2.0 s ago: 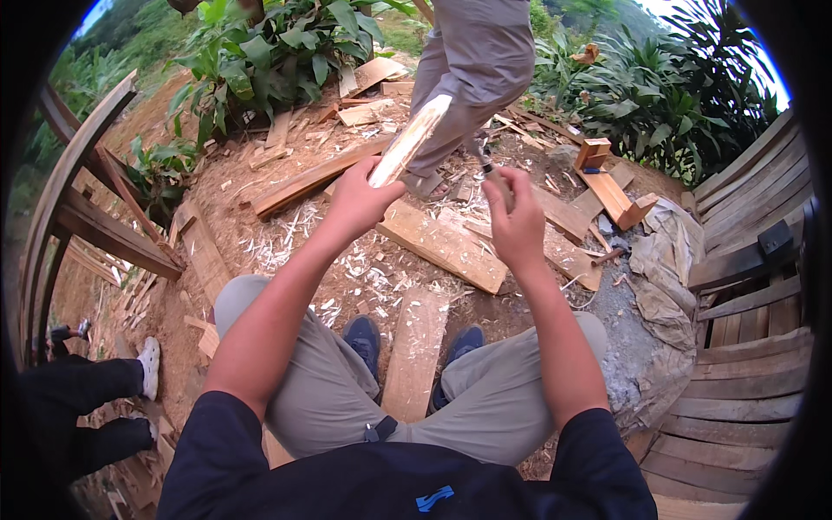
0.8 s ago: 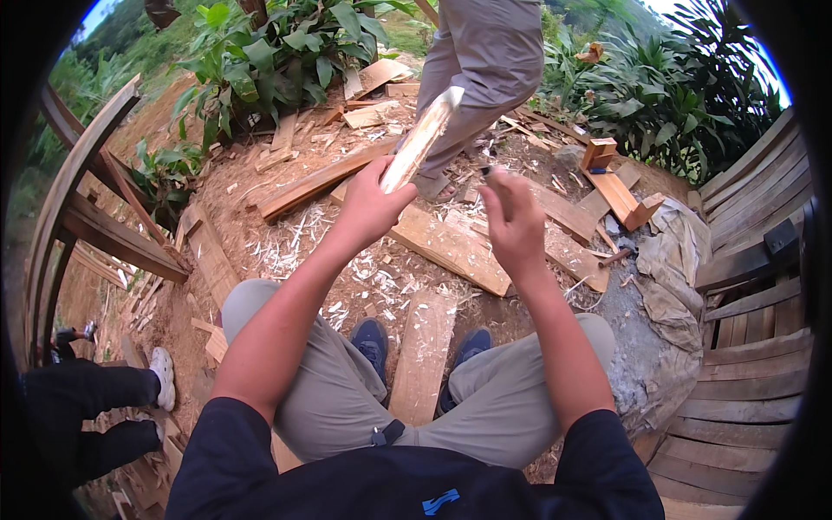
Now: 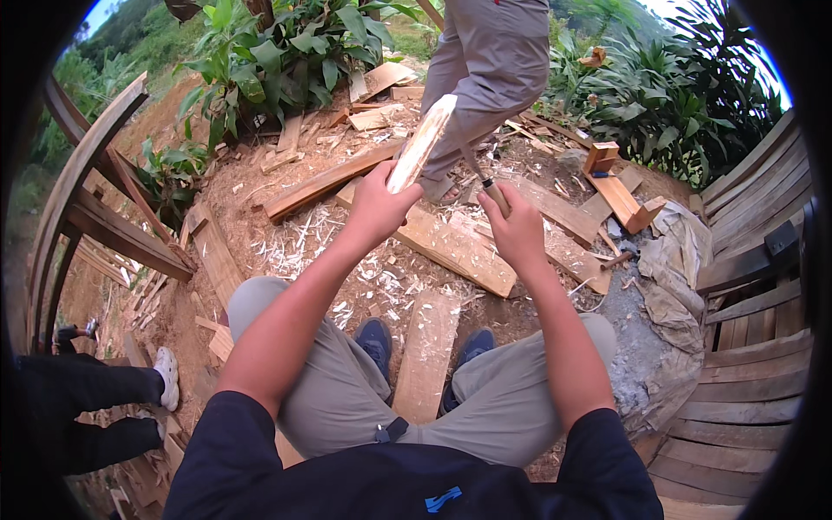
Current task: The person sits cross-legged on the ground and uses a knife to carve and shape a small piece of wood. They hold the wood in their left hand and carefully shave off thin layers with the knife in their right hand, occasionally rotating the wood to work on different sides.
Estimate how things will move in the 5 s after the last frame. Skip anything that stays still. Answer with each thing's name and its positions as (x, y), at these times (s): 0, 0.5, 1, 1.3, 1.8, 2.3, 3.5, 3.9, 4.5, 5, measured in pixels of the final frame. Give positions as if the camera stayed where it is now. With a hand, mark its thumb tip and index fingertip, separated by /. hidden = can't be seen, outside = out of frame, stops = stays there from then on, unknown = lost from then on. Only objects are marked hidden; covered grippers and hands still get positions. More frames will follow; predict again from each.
pale carved wooden stick: (419, 151) (420, 154) (421, 151) (433, 145) (423, 149) (423, 152) (423, 159) (435, 162) (433, 164) (438, 169)
curved knife with wooden handle: (482, 175) (510, 159) (521, 171) (488, 172) (501, 159) (477, 176) (473, 179) (489, 169) stops
left hand: (418, 187)/(406, 167) (421, 192)/(407, 171) (420, 190)/(409, 169) (429, 190)/(414, 166) (422, 190)/(408, 171) (424, 192)/(409, 173) (422, 194)/(416, 177) (427, 198)/(420, 184) (427, 195)/(424, 189) (430, 200)/(428, 196)
right hand: (488, 194)/(498, 182) (505, 189)/(508, 177) (505, 193)/(510, 192) (499, 190)/(495, 192) (520, 177)/(494, 183) (498, 187)/(482, 200) (489, 192)/(481, 196) (495, 187)/(495, 187) (487, 192)/(500, 186) (491, 188)/(503, 188)

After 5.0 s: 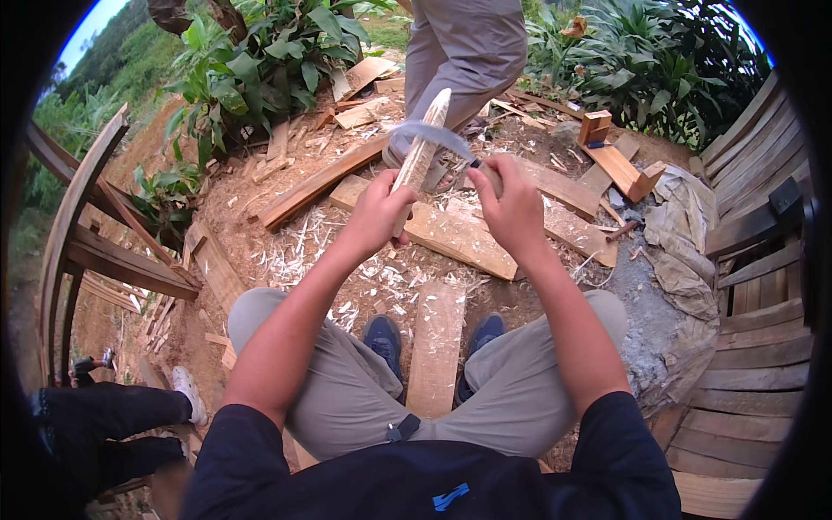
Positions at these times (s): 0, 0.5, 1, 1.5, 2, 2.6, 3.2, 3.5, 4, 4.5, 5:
pale carved wooden stick: (417, 157) (421, 159) (414, 169) (410, 161) (408, 171) (408, 165) stops
curved knife with wooden handle: (468, 156) (465, 160) (449, 176) (459, 161) (440, 179) (450, 168) (444, 176) (455, 164) (446, 173) (446, 167) (440, 172)
left hand: (413, 191)/(412, 187) (417, 195)/(413, 186) (414, 198)/(406, 196) (409, 190)/(403, 192) (410, 197)/(402, 201) (408, 191)/(403, 197) (405, 191)/(401, 197) (410, 190)/(404, 194) (408, 191)/(398, 191) stops
right hand: (474, 170)/(488, 168) (472, 174)/(485, 172) (462, 178)/(457, 198) (460, 182)/(473, 181) (450, 184)/(447, 202) (457, 183)/(471, 186) (450, 192)/(462, 193) (455, 183)/(469, 187) (450, 188)/(456, 193) (450, 181)/(463, 189) (451, 183)/(452, 200)

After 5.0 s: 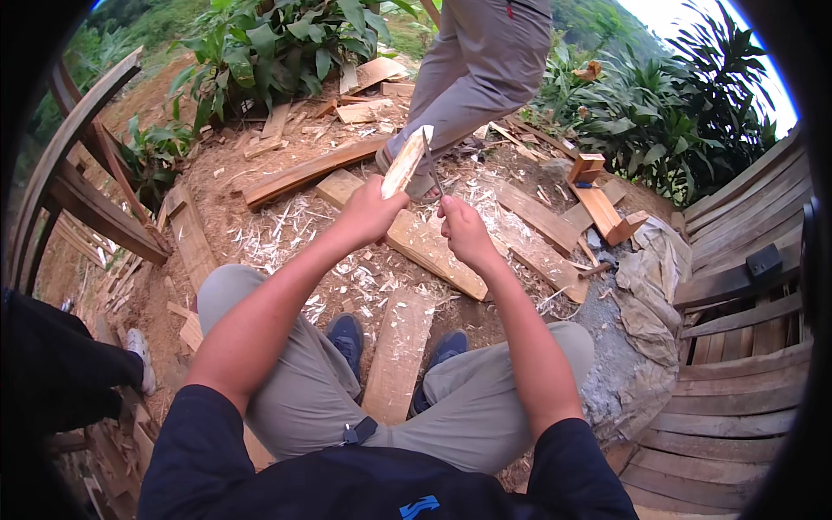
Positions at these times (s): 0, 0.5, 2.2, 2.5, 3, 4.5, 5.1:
curved knife with wooden handle: (437, 185) (461, 177) (445, 187) (435, 192) (435, 194) (446, 188) (430, 189)
right hand: (445, 197)/(443, 213) (456, 194)/(466, 203) (446, 201)/(457, 213) (445, 201)/(459, 212) (439, 198)/(436, 221) (447, 199)/(459, 211) (438, 192)/(434, 221)

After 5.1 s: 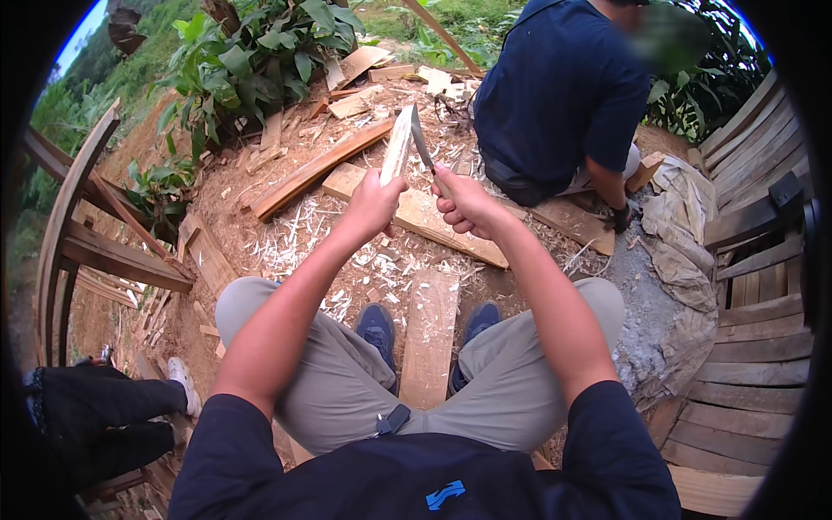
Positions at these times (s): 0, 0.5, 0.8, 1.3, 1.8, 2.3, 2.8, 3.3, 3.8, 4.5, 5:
pale carved wooden stick: (395, 156) (403, 148) (399, 156) (395, 152) (397, 158) (400, 156) (433, 163) (402, 148) (409, 158) stops
curved knife with wooden handle: (429, 162) (459, 144) (437, 156) (441, 163) (433, 156) (441, 163) (472, 150) (463, 137) (463, 149) (445, 157) (437, 157)
left hand: (404, 182)/(393, 183) (407, 176)/(401, 181) (406, 179)/(396, 183) (402, 181)/(392, 180) (406, 185)/(394, 181) (405, 188)/(393, 181) (426, 204)/(413, 181) (403, 177)/(392, 171) (410, 185)/(403, 195) stops
right hand: (438, 164)/(439, 195) (458, 154)/(474, 167) (440, 163)/(447, 185) (444, 173)/(461, 183) (441, 164)/(445, 189) (442, 174)/(457, 185) (473, 157)/(479, 174) (465, 147)/(472, 163) (468, 159)/(475, 164) (457, 165)/(469, 160) (448, 166)/(461, 166)

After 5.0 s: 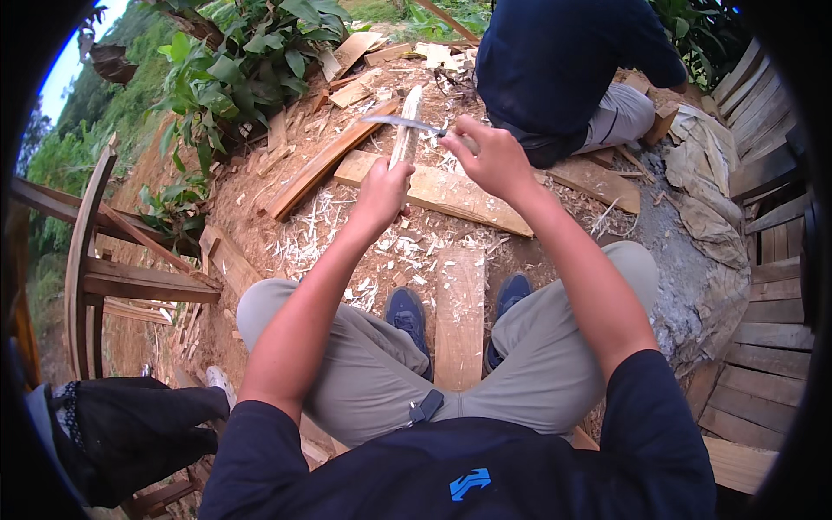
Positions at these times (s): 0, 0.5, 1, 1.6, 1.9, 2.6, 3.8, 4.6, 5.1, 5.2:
pale carved wooden stick: (406, 138) (408, 148) (401, 123) (422, 153) (440, 250) (447, 246) (436, 238) stops
curved knife with wooden handle: (435, 131) (441, 123) (496, 98) (477, 118) (477, 142) (473, 222) (464, 253) (475, 261) (474, 274) (474, 256)
left hand: (408, 163)/(406, 172) (405, 163)/(407, 172) (402, 158)/(400, 159) (428, 184)/(411, 163) (438, 230)/(426, 231) (444, 229)/(434, 221) (426, 217)/(425, 218) (437, 217)/(438, 212) (431, 221)/(431, 216) (433, 222)/(433, 217)
right hand: (448, 140)/(463, 137) (452, 132)/(466, 133) (501, 103)/(507, 117) (485, 125)/(495, 134) (489, 149)/(503, 152) (487, 236)/(492, 237) (469, 266)/(481, 265) (477, 274)/(485, 276) (475, 290)/(487, 291) (476, 267)/(487, 268)

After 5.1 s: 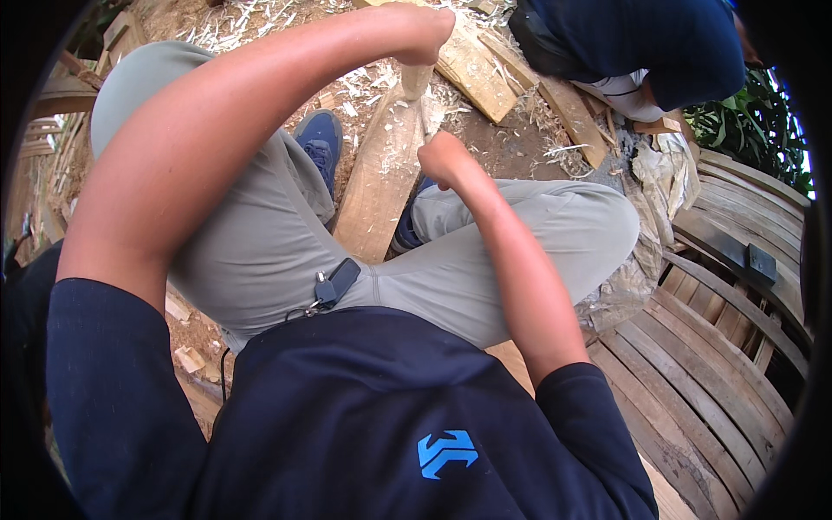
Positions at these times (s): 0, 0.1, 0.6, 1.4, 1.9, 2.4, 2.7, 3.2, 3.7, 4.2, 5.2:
curved knife with wooden handle: (429, 129) (440, 110) (454, 80) (434, 109) (432, 109) (432, 107) (502, 61) (489, 61) (497, 67) (479, 60) (433, 102)
right hand: (423, 147)/(432, 154) (438, 122)/(446, 130) (451, 96)/(458, 108) (437, 113)/(442, 130) (432, 125)/(444, 139) (431, 121)/(437, 138) (471, 81)/(462, 94) (459, 90)/(457, 99) (484, 82)/(467, 93) (459, 88)/(455, 105) (438, 112)/(428, 138)

